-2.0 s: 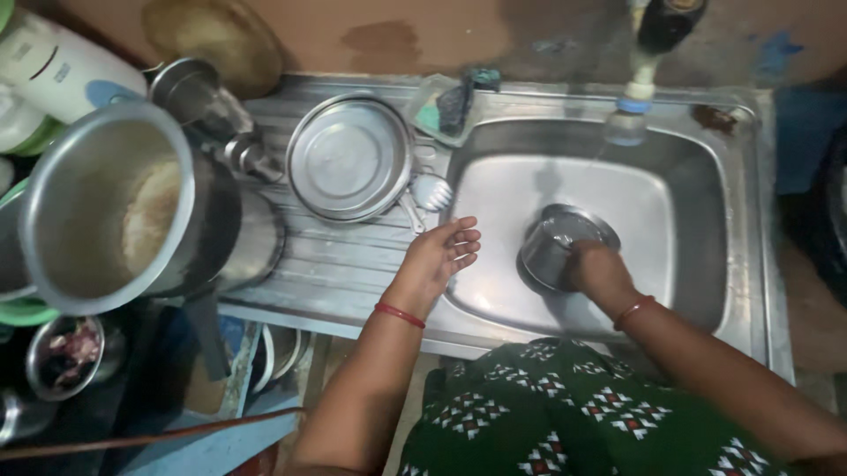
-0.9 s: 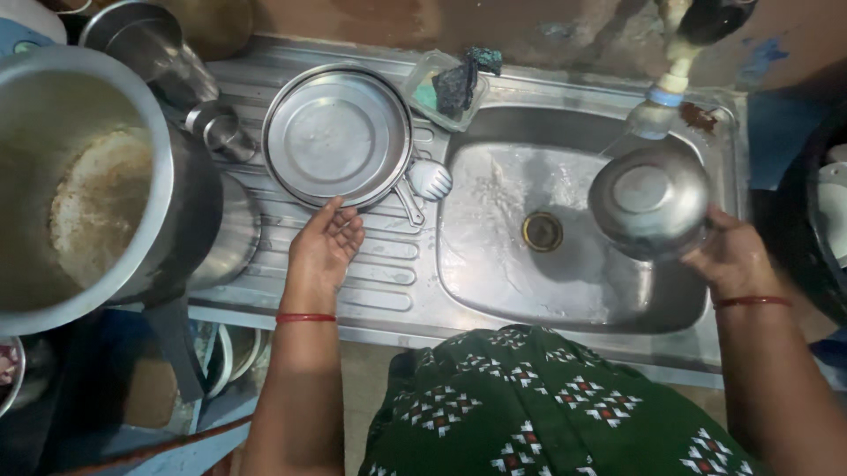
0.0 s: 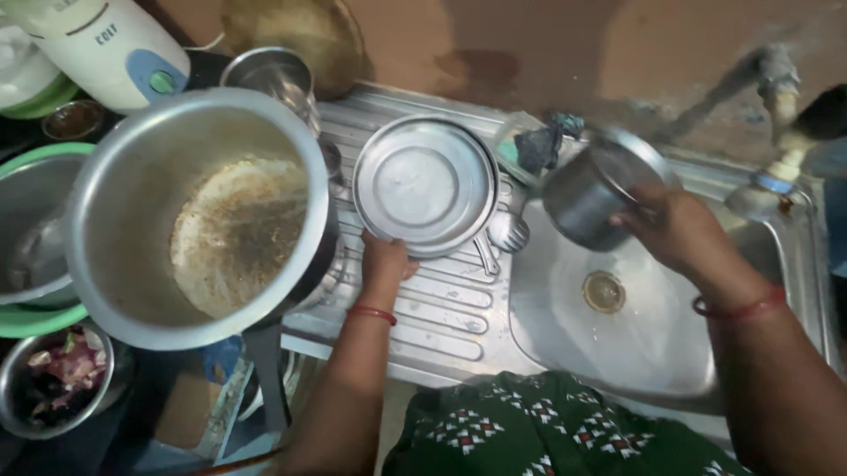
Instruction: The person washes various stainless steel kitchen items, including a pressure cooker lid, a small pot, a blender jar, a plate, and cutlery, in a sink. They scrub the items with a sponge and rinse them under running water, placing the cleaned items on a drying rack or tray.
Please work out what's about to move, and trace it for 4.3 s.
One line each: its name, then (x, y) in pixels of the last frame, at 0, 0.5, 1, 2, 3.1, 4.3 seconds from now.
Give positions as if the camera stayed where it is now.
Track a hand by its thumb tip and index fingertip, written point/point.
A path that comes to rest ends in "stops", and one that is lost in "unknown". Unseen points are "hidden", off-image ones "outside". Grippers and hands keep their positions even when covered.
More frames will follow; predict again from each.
small steel pot: (602, 189) (419, 107) (393, 135) stops
steel blender jar with black base: (270, 82) (270, 82) (270, 82) (530, 117) (664, 265) (646, 261)
small flat steel plate: (418, 185) (417, 263) (422, 263) (415, 257) (411, 246) (411, 246)
large deep steel plate: (426, 185) (426, 264) (432, 265) (420, 261) (426, 253) (426, 253)
steel pan with wire handle: (431, 193) (433, 272) (438, 273) (425, 268) (426, 256) (426, 256)
left hand: (399, 242)/(374, 231) (374, 315)/(350, 287) (373, 303)/(348, 275) (418, 275)/(392, 245) (666, 226)/(649, 231) (653, 221)/(648, 224)
right hand: (617, 220)/(625, 204) (435, 138)/(431, 138) (372, 171)/(381, 146) (580, 146)/(589, 120) (800, 120)/(817, 95) (797, 131)/(820, 81)

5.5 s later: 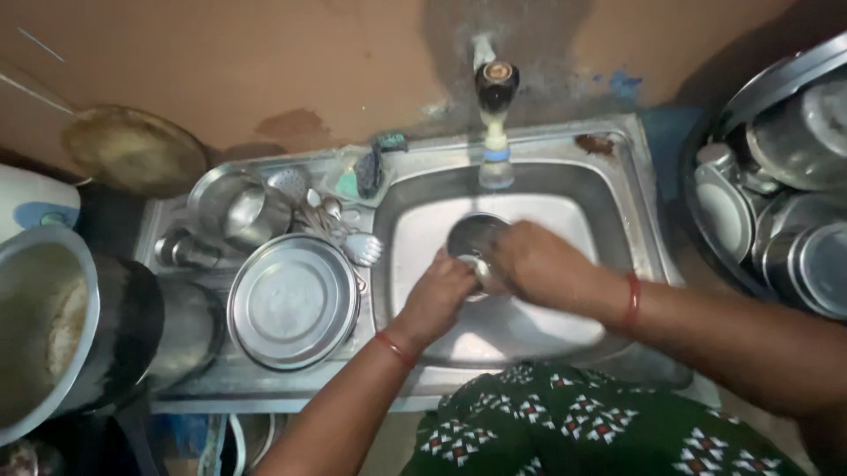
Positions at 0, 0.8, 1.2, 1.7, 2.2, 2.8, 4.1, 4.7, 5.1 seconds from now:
steel blender jar with black base: (476, 249) (477, 252) (493, 290) (414, 275) (280, 294) (256, 296) (276, 286) (275, 281) (332, 250)
dark scrubbing sponge: (368, 172) (368, 172) (368, 172) (368, 172) (363, 167) (369, 151) (379, 155) (406, 153) hidden
left hand: (461, 287)/(475, 276) (441, 277)/(432, 236) (461, 312)/(446, 256) (387, 294)/(359, 255) (220, 323)/(235, 306) (197, 323)/(214, 306) (219, 310)/(234, 295) (218, 313)/(241, 293) (284, 244)/(303, 237)
right hand: (505, 264)/(499, 246) (502, 276)/(501, 270) (545, 273)/(519, 270) (472, 239)/(445, 249) (365, 185)/(334, 171) (347, 145)/(343, 138) (350, 155)/(356, 142) (380, 129)/(375, 135) (345, 241)/(338, 242)

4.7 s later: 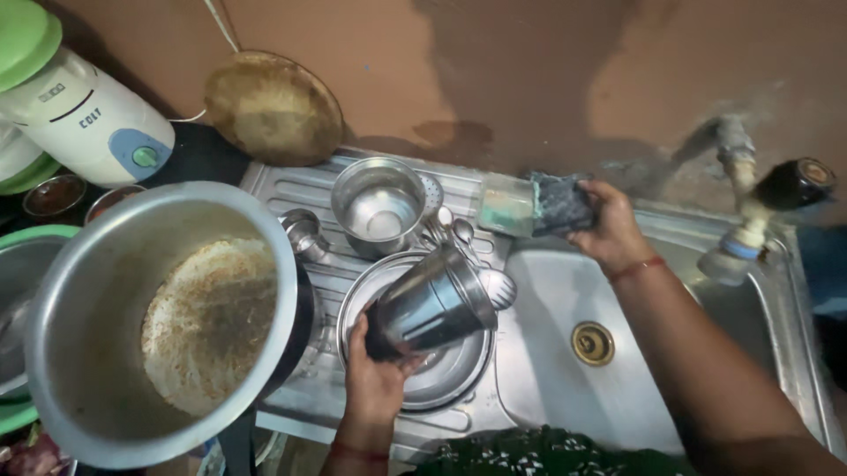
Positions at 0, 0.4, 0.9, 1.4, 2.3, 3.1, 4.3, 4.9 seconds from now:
steel blender jar with black base: (426, 305) (508, 297) (608, 316) (622, 336) (660, 329) (641, 354) (675, 325) (645, 352)
dark scrubbing sponge: (561, 205) hidden hidden hidden (661, 369) hidden (701, 353) (653, 421)
left hand: (361, 323)/(380, 305) (445, 268)/(460, 265) (574, 253)/(580, 253) (601, 265)/(606, 268) (613, 265)/(626, 269) (618, 279)/(627, 285) (608, 272)/(618, 280) (611, 281)/(615, 291)
right hand: (583, 183)/(567, 185) (557, 303)/(529, 295) (597, 387)/(588, 336) (643, 389)/(636, 379) (647, 391)/(647, 362) (661, 398)/(648, 384) (686, 373)/(689, 352) (680, 419)/(663, 401)

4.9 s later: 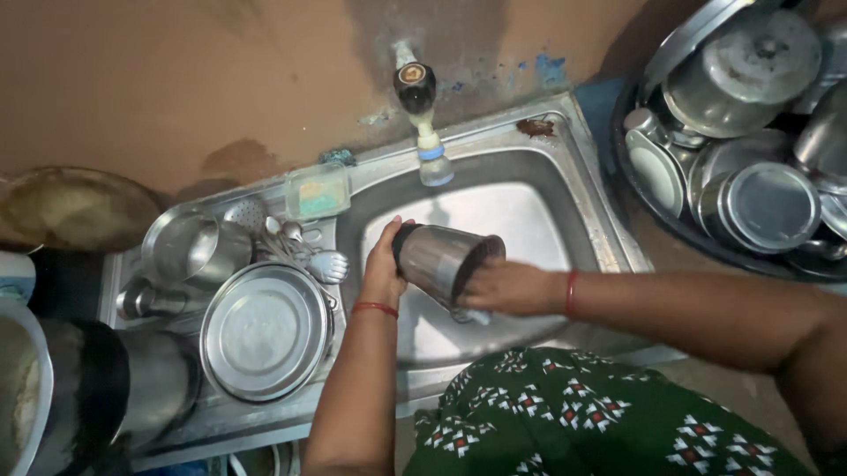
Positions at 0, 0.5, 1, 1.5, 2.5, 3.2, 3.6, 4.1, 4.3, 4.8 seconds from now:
steel blender jar with black base: (445, 262) (443, 236) (442, 258) (449, 266) (433, 262) (457, 252) (494, 252) (486, 243) (468, 231) (490, 256)
dark scrubbing sponge: (474, 312) (465, 250) (467, 309) (460, 249) (452, 302) (490, 193) (499, 170) (477, 198) (468, 236) (482, 200)
left hand: (395, 221)/(412, 224) (388, 217)/(405, 216) (386, 225)/(413, 234) (402, 232)/(425, 236) (376, 227)/(401, 228) (412, 236)/(414, 214) (450, 222)/(453, 233) (437, 220)/(447, 226) (423, 217)/(437, 223) (437, 219)/(448, 231)
right hand: (487, 300)/(464, 294) (446, 282)/(443, 253) (452, 297)/(443, 278) (447, 264)/(449, 253) (458, 309)/(434, 280) (468, 212)/(468, 197) (476, 189)/(495, 160) (468, 196)/(471, 183) (461, 260)/(451, 226) (469, 206)/(476, 189)

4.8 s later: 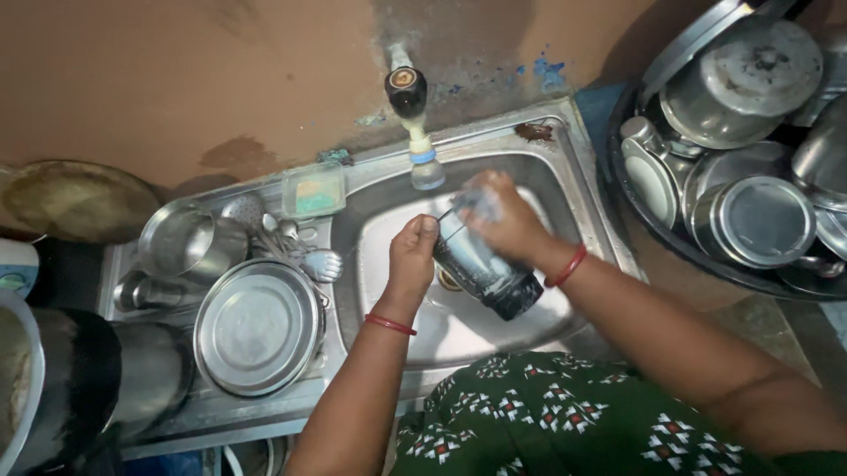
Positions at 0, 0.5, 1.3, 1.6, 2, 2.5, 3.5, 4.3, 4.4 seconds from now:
steel blender jar with black base: (483, 262) (492, 266) (479, 240) (486, 218) (490, 220) (511, 232) (487, 237) stops
dark scrubbing sponge: (478, 204) (485, 189) (487, 190) (501, 229) (514, 262) (571, 273) (412, 272) (386, 280) (379, 287)
small flat steel plate: (254, 327) (254, 327) (254, 327) (254, 327) (254, 327) (254, 327) (238, 340) (299, 308) (299, 308)
left hand: (433, 221)/(444, 232) (439, 221)/(451, 225) (412, 212)/(432, 217) (422, 226)/(439, 228) (487, 252)/(485, 246) (504, 269)/(511, 269) (252, 354)/(202, 362) (285, 314)/(267, 308) (285, 312)/(267, 307)
right hand: (464, 209)/(473, 192) (459, 190)/(475, 194) (465, 206)/(470, 189) (508, 199)/(481, 206) (530, 234)/(500, 233) (593, 241)/(567, 248) (399, 242)/(394, 253) (374, 250)/(369, 266) (365, 256)/(362, 273)

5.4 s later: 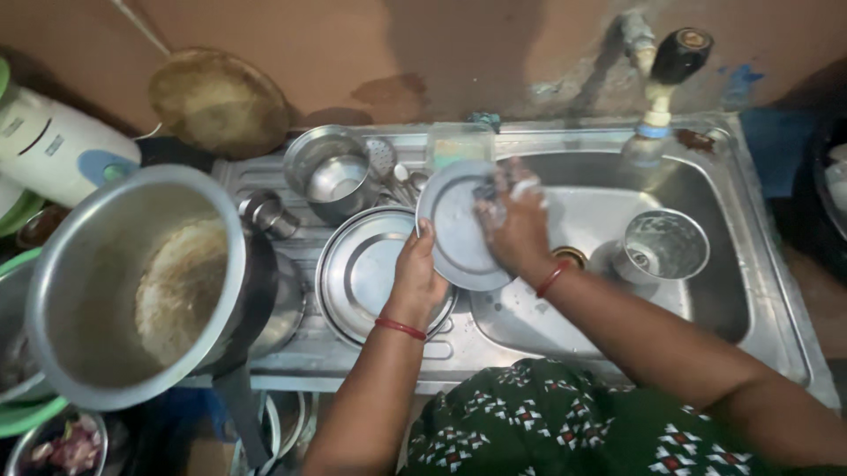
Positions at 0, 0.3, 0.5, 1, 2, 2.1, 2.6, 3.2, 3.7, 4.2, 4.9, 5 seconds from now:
dark scrubbing sponge: (492, 198) (497, 249) (476, 239) (478, 271) (521, 199) (507, 211) (528, 187) (524, 245) (556, 258) (513, 314) (548, 229) (552, 212)
small flat steel plate: (466, 225) (477, 231) (504, 225) (473, 217) (520, 260) (515, 260) (513, 248) (475, 205) (540, 235) (519, 267) (526, 273) (526, 273)
large deep steel plate: (377, 275) (377, 275) (377, 275) (377, 275) (377, 275) (377, 275) (377, 275) (377, 275) (377, 275) (381, 274) (410, 256) (424, 245)
left hand: (428, 221)/(445, 208) (431, 218)/(457, 210) (441, 215)/(464, 210) (415, 209)/(440, 206) (501, 268)/(508, 246) (495, 271)/(505, 247) (494, 266)/(502, 244) (462, 249)/(455, 209) (351, 259)/(346, 256) (341, 280)/(315, 275) (353, 245)/(356, 238) (368, 240)/(370, 227)
right hand: (476, 210)/(489, 171) (484, 254)/(476, 221) (471, 252)/(468, 215) (491, 282)/(461, 247) (516, 206)/(511, 188) (504, 199)/(501, 188) (511, 172)/(513, 168) (531, 211)/(515, 222) (558, 267)/(556, 245) (513, 322)/(506, 300) (543, 209)/(521, 204) (538, 205)/(522, 193)

